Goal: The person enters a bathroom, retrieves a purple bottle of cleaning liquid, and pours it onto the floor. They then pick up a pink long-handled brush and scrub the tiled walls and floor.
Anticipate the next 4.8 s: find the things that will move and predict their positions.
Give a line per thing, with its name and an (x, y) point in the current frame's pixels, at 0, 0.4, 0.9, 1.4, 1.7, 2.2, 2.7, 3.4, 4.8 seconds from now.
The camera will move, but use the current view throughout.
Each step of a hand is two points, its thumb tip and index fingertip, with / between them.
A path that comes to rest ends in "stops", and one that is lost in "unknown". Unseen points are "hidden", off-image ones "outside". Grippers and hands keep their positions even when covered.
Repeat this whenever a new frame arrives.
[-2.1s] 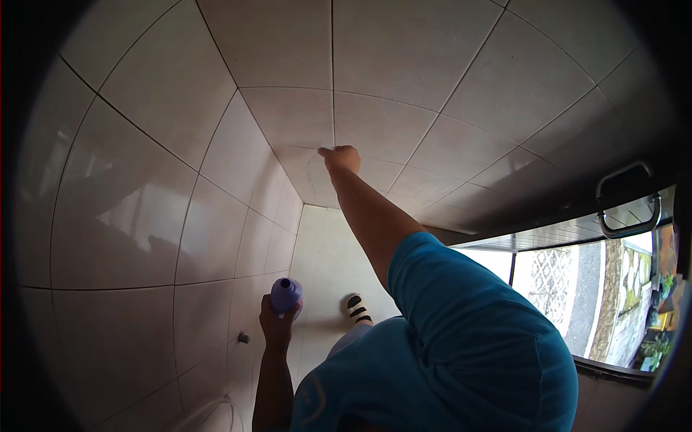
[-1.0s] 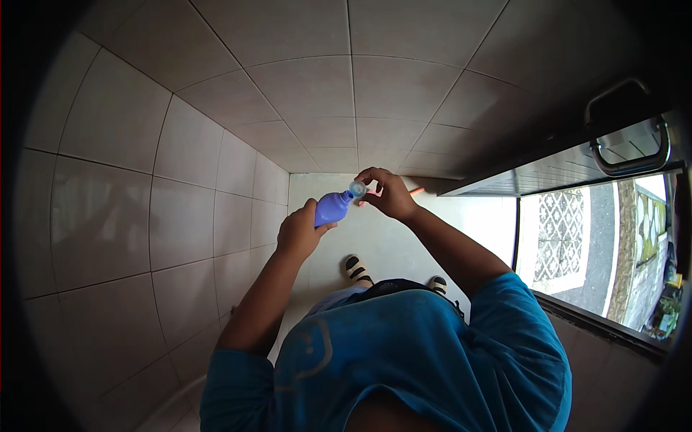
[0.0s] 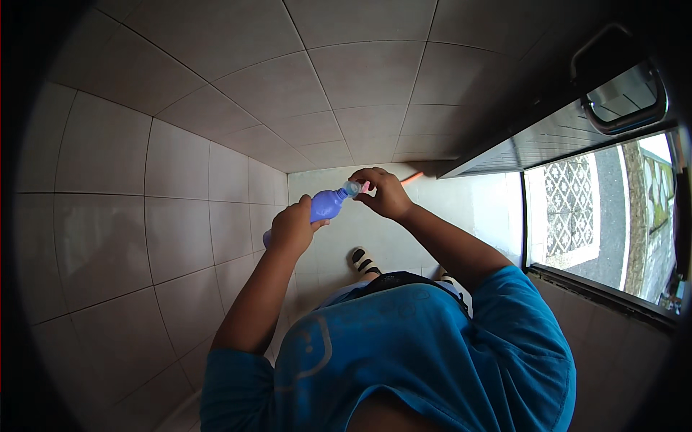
purple bottle: (319, 208) (317, 209) (312, 209) (294, 236) (272, 246) (260, 262) (256, 272) (280, 220) (328, 206)
clear bottle cap: (353, 188) (351, 189) (344, 188) (367, 163) (373, 134) (322, 132) (282, 128) (299, 190) (360, 191)
left hand: (327, 222)/(307, 210) (326, 224)/(306, 210) (320, 222)/(301, 210) (304, 245)/(286, 240) (284, 254)/(268, 251) (271, 268)/(256, 268) (267, 275)/(253, 276) (287, 233)/(269, 228) (333, 222)/(314, 208)
right hand: (357, 198)/(354, 180) (356, 199)/(352, 181) (350, 197)/(346, 179) (364, 168)/(374, 159) (368, 142)/(378, 134) (318, 141)/(328, 132) (274, 144)/(286, 140) (306, 199)/(299, 184) (363, 203)/(364, 185)

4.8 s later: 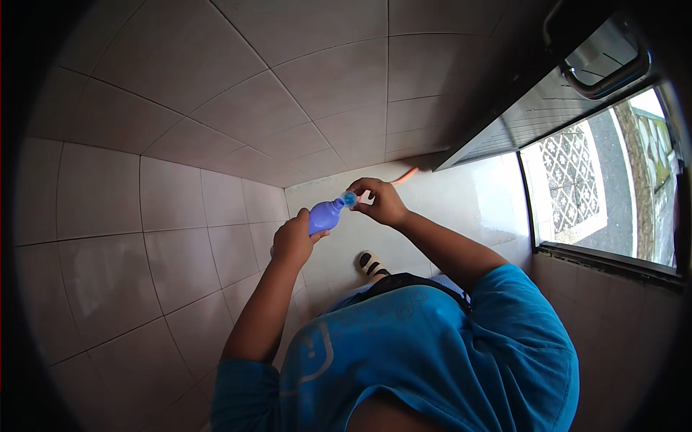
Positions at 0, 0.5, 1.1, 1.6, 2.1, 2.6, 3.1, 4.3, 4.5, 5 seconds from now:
purple bottle: (320, 218) (321, 234) (309, 232) (326, 224) (330, 219) (324, 220) (321, 217) (295, 242) (289, 248) (286, 255)
clear bottle cap: (349, 199) (407, 152) (425, 167) (410, 170) (358, 198) (350, 200) (350, 198) (407, 139) (407, 184) (361, 156)
left hand: (327, 233)/(307, 222) (329, 244)/(311, 236) (319, 240)/(301, 234) (335, 237)/(316, 228) (335, 234)/(316, 222) (329, 235)/(310, 220) (328, 232)/(308, 218) (305, 252)/(286, 248) (300, 257)/(281, 253) (297, 265)/(279, 261)
right hand: (355, 210)/(352, 192) (403, 159)/(410, 150) (423, 167)/(431, 163) (410, 177)/(413, 166) (364, 205)/(360, 190) (358, 208)/(354, 194) (358, 207)/(355, 192) (402, 147)/(410, 139) (404, 190)/(411, 181) (355, 155)/(364, 160)

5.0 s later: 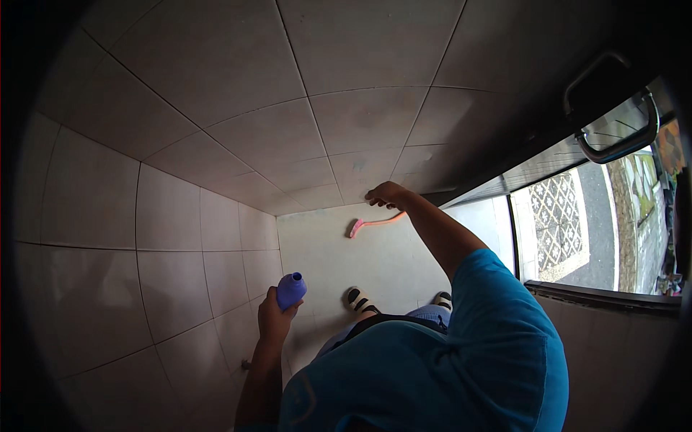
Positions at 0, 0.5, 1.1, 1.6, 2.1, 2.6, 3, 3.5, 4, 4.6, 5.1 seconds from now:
purple bottle: (290, 292) (314, 282) (315, 308) (249, 416) outside outside outside (552, 429) (534, 395) (515, 364) (514, 365)
clear bottle cap: (371, 195) (361, 226) (329, 323) (246, 407) outside outside outside outside (536, 394) (517, 361) (515, 364)
left hand: (301, 303)/(282, 296) (325, 290)/(304, 283) (334, 289)/(310, 277) (294, 329)/(271, 322) (364, 399)/(346, 409) (463, 417)/(457, 425) (515, 412)/(511, 419) (530, 409)/(531, 411) (518, 376)/(522, 370) (499, 349)/(502, 342) (531, 338)/(529, 333)
right hand: (366, 194)/(373, 200) (396, 197)/(398, 187) (358, 260)/(340, 257) (279, 300)/(278, 289) (342, 389)/(321, 402) (437, 425)/(431, 411) (502, 426)/(495, 423) (531, 425)/(521, 421) (513, 398)/(507, 396) (473, 387)/(470, 384) (483, 399)/(473, 396)

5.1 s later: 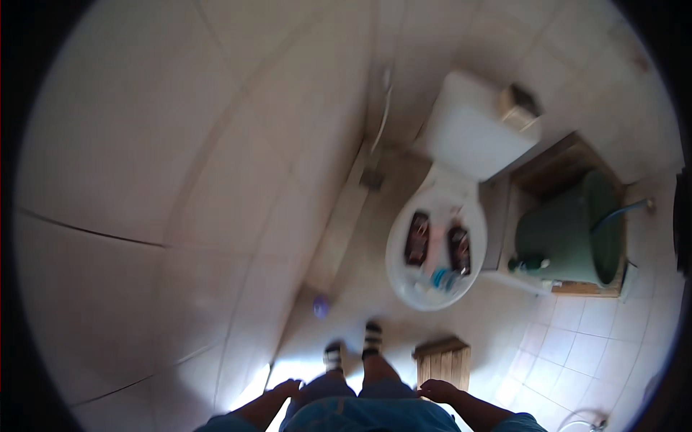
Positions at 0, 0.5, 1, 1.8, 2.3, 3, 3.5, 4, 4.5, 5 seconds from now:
left hand: (305, 391)/(301, 383) (283, 368)/(285, 359) outside outside outside outside/(530, 428) (525, 420)/(535, 414) outside outside outside
right hand: (417, 393)/(421, 392) (427, 375)/(421, 358) outside outside outside outside outside outside outside outside

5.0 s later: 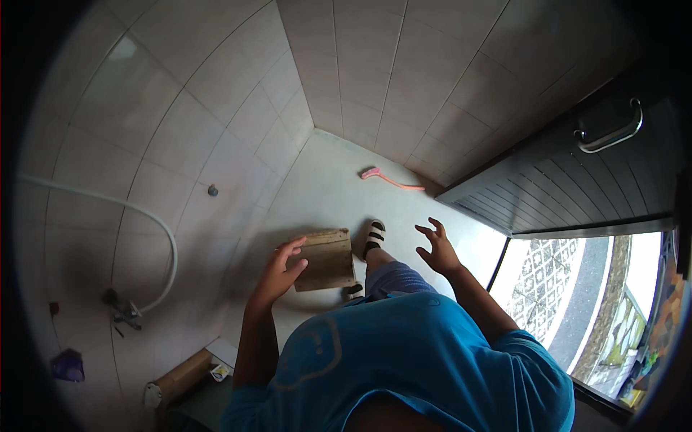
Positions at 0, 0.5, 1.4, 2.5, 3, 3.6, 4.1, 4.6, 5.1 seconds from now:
pink long-handled brush: (393, 181) (393, 181) (393, 181) (393, 181) (384, 189) (382, 186) (360, 134) (376, 135) (395, 117)
left hand: (305, 263)/(303, 240) (304, 162)/(299, 142) (345, 166)/(352, 158) (350, 183)/(351, 180) (349, 190)/(352, 184) (355, 190)/(358, 185) (379, 159)/(382, 164) (374, 165)/(381, 169) (388, 150)/(392, 153)
right hand: (420, 250)/(420, 226) (437, 164)/(438, 144) (410, 197)/(409, 192) (405, 198)/(409, 196) (403, 206)/(406, 203) (396, 214)/(398, 212) (379, 166)/(382, 165) (375, 168)/(374, 165) (387, 153)/(384, 151)

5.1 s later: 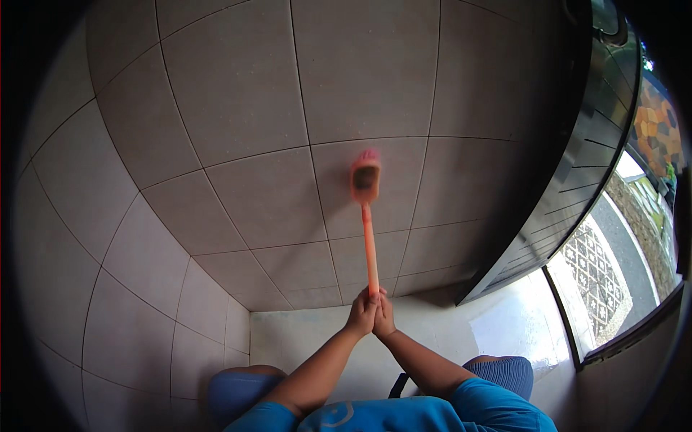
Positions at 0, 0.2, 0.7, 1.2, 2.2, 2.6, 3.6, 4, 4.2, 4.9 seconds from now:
pink long-handled brush: (369, 230) (360, 296) (361, 263) (350, 235) (345, 262) (362, 275) (398, 226) (402, 273) (407, 247) (421, 253)
left hand: (377, 294)/(384, 294) (375, 336)/(379, 336) (370, 317)/(378, 317) (361, 296)/(370, 300) (360, 311)/(369, 316) (369, 322)/(377, 327) (408, 286)/(414, 291) (406, 316)/(408, 319) (414, 301)/(415, 306) (425, 303)/(426, 310)
right hand: (376, 298)/(368, 299) (374, 339)/(369, 332) (371, 320)/(365, 314) (363, 301)/(355, 299) (362, 318)/(356, 311) (370, 327)/(364, 321) (407, 292)/(397, 288) (405, 321)/(396, 317) (410, 307)/(400, 303) (423, 309)/(413, 306)

